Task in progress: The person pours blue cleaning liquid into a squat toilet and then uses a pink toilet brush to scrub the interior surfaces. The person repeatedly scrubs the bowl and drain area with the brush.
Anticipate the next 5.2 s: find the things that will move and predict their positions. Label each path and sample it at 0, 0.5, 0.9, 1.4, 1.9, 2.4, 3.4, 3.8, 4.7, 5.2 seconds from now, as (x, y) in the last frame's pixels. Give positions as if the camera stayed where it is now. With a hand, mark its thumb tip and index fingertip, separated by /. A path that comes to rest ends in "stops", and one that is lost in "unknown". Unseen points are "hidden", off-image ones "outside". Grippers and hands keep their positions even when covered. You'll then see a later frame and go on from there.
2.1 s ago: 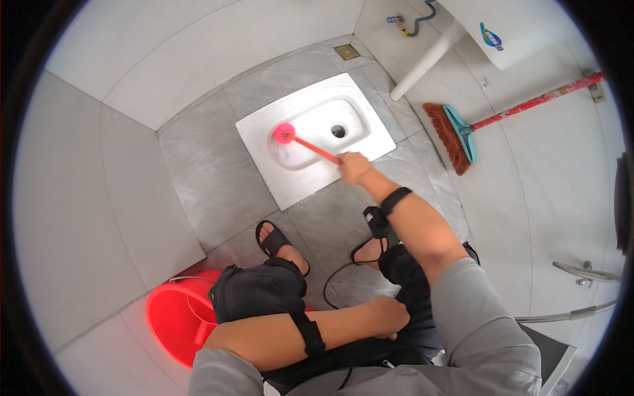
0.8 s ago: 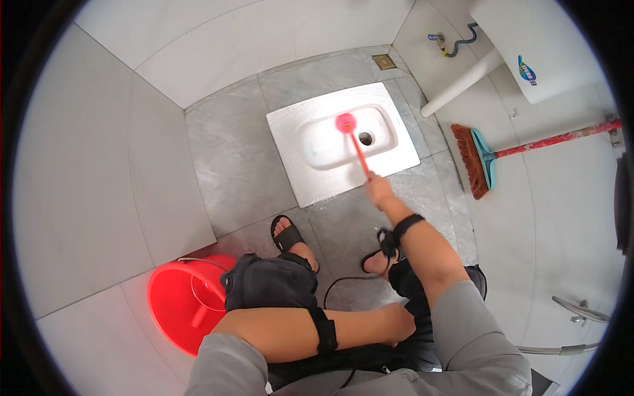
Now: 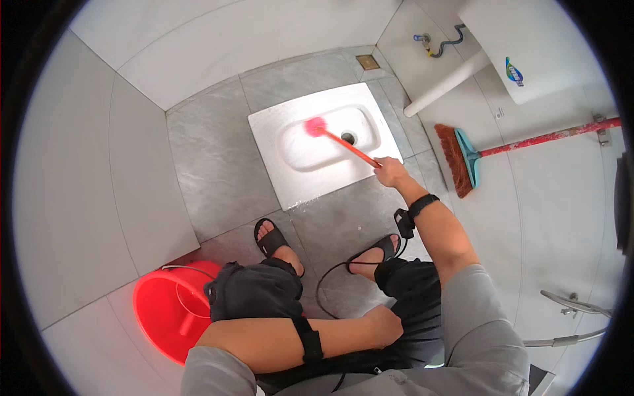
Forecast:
pink toilet brush with red handle: (346, 145) (316, 175) (319, 177) (359, 156) (376, 154) (367, 151) (366, 133) (372, 153) (380, 129) (377, 142)
small red plastic stool: hidden hidden hidden hidden hidden hidden (327, 328) (327, 328) (325, 331) (331, 277)
left hand: (378, 343)/(378, 336) (376, 344)/(378, 336) (377, 346)/(378, 335) (377, 344)/(379, 333) (379, 341)/(379, 332) (384, 335)/(380, 331) (386, 327)/(381, 324) (358, 295)/(359, 290) (343, 346)/(340, 347) (330, 252)/(327, 247)
right hand: (374, 170)/(371, 161) (353, 205)/(351, 195) (359, 209)/(358, 200) (395, 177)/(391, 171) (397, 168)/(396, 165) (386, 170)/(387, 168) (395, 133)/(398, 134) (383, 171)/(383, 173) (405, 131)/(403, 130) (393, 149)/(397, 153)

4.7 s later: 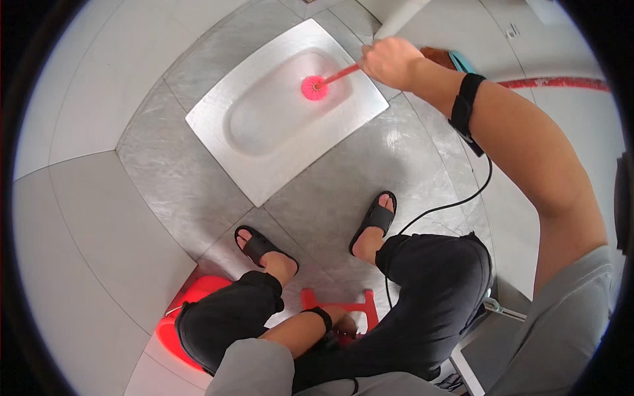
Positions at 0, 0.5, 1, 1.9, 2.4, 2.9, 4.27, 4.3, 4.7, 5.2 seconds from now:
pink toilet brush with red handle: (340, 75) (345, 90) (311, 130) (329, 92) (325, 81) (336, 87) (335, 199) (314, 187) (332, 221) (328, 242)
small red plastic stool: (340, 312) (326, 271) (347, 273) (347, 273) (347, 273) (347, 273) (347, 273) (347, 273) (347, 273) hidden
left hand: (354, 334)/(354, 331) (309, 260)/(308, 248) (390, 290)/(392, 268) (361, 310)/(362, 297) (369, 297)/(369, 284) (374, 294)/(376, 280) (433, 372)/(433, 353) (419, 375)/(430, 352) (357, 234)/(350, 223) (359, 245)/(352, 227)
right hand: (378, 69)/(376, 68) (369, 94)/(377, 98) (364, 126)/(364, 124) (366, 92)/(369, 99) (383, 53)/(363, 50) (372, 91)/(375, 88) (382, 253)/(379, 243) (377, 254)/(372, 246) (350, 258)/(342, 250) (369, 283)/(369, 270)

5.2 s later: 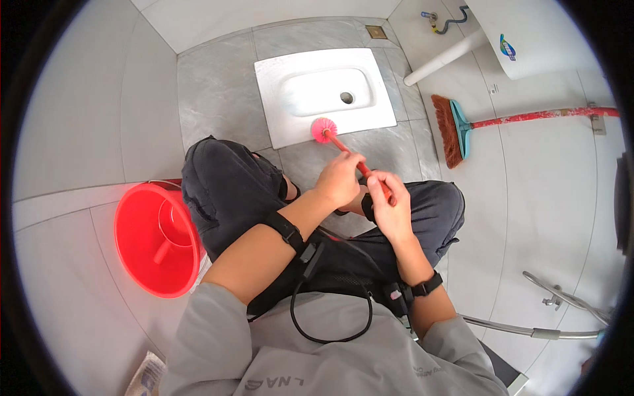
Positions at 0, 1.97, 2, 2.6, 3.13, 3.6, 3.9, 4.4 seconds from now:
pink toilet brush with red handle: (347, 152) (335, 149) (335, 146) (331, 128) (338, 131) (350, 141) (352, 133) (349, 138)
left hand: (362, 173)/(361, 158) (359, 162)/(356, 159) (359, 161)/(356, 158) (356, 156)/(354, 152) (364, 155)/(361, 152) (376, 161)/(372, 158) (374, 160)/(372, 158) (375, 167)/(373, 164)
right hand: (371, 182)/(371, 176) (361, 163)/(360, 170) (361, 162)/(359, 169) (361, 159)/(359, 164) (365, 156)/(364, 159) (375, 157)/(374, 160) (377, 165)/(374, 166) (378, 175)/(378, 170)

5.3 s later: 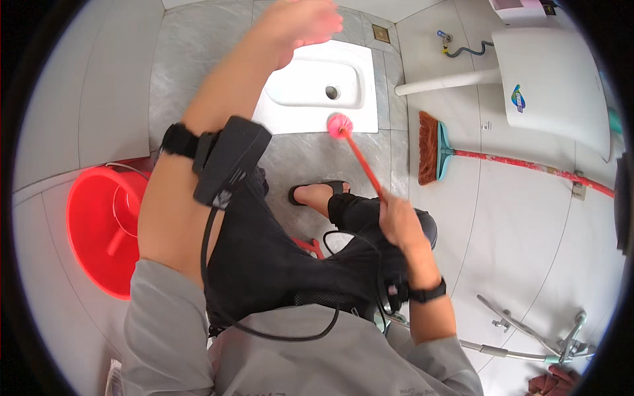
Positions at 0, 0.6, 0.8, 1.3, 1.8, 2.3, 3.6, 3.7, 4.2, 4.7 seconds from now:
pink toilet brush with red handle: (363, 162) (368, 159) (377, 152) (393, 152) (361, 161) (364, 155) (369, 166) (370, 166) (356, 167) (346, 163)
left hand: (326, 1)/(330, 6) outside/(317, 0) outside/(325, 6) (339, 9)/(338, 14) (338, 9)/(337, 13) (340, 11)/(340, 15) (336, 6)/(335, 9) (334, 4)/(335, 8) (336, 5)/(337, 7) (342, 6)/(340, 8)
right hand: (383, 201)/(382, 188) (387, 197)/(386, 188) (393, 193)/(391, 184) (394, 188)/(394, 182) (376, 204)/(380, 191) (379, 201)/(382, 184) (381, 211)/(382, 193) (378, 213)/(379, 194) (365, 217)/(365, 195) (368, 219)/(366, 198)

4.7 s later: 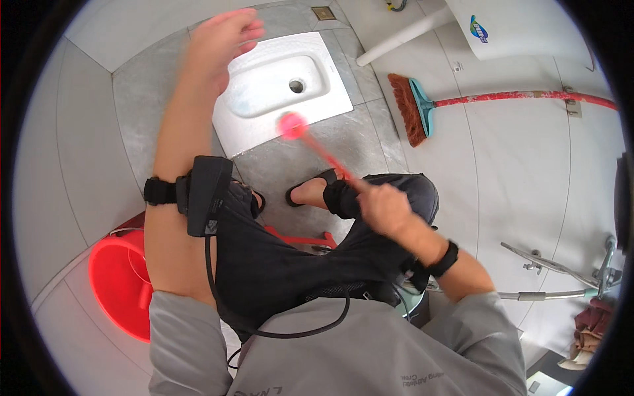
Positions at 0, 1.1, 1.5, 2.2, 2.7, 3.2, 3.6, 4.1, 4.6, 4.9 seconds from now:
pink toilet brush with red handle: (324, 154) (291, 171) (293, 159) (296, 165) (285, 157) (260, 156) (225, 86) (228, 124) (258, 178) (227, 100)
left hand: (247, 13)/(250, 14) (244, 16)/(247, 17) (252, 15)/(254, 16) (228, 15)/(230, 16) (180, 25)/(186, 27) (160, 30)/(166, 31) (159, 32)/(165, 31) (153, 35)/(159, 35) stops
right hand: (363, 201)/(355, 181) (350, 195)/(345, 181) (352, 191)/(347, 172) (342, 197)/(332, 176) (335, 197)/(327, 169) (319, 198)/(308, 170) (254, 120)/(255, 105) (271, 156)/(267, 141) (321, 209)/(305, 185) (273, 136)/(267, 117)

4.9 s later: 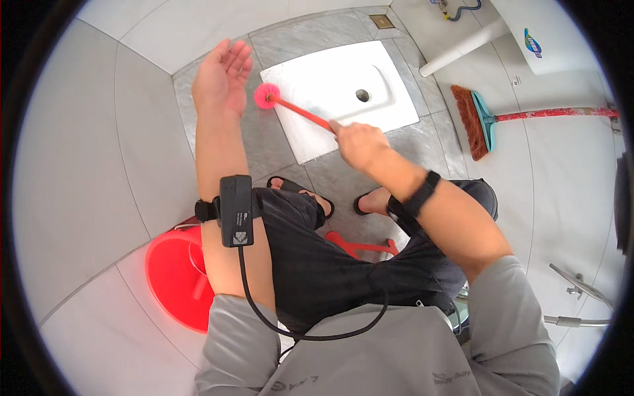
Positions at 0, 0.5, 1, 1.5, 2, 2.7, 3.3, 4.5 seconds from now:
pink toilet brush with red handle: (300, 111) (336, 162) (331, 189) (333, 188) (385, 66) (336, 83) (333, 90) (360, 92)
left hand: (222, 45)/(227, 45) (227, 42)/(231, 42) (227, 44)/(231, 43) (223, 46)/(228, 45) (224, 50)/(226, 49) (223, 56)/(220, 53) (234, 50)/(231, 47) (447, 138)/(444, 129)
right hand: (347, 148)/(340, 130) (388, 206)/(376, 176) (386, 223)/(373, 197) (390, 220)/(378, 197) (388, 96)/(388, 90) (355, 125)/(354, 114) (356, 131)/(358, 123) (379, 145)/(380, 135)

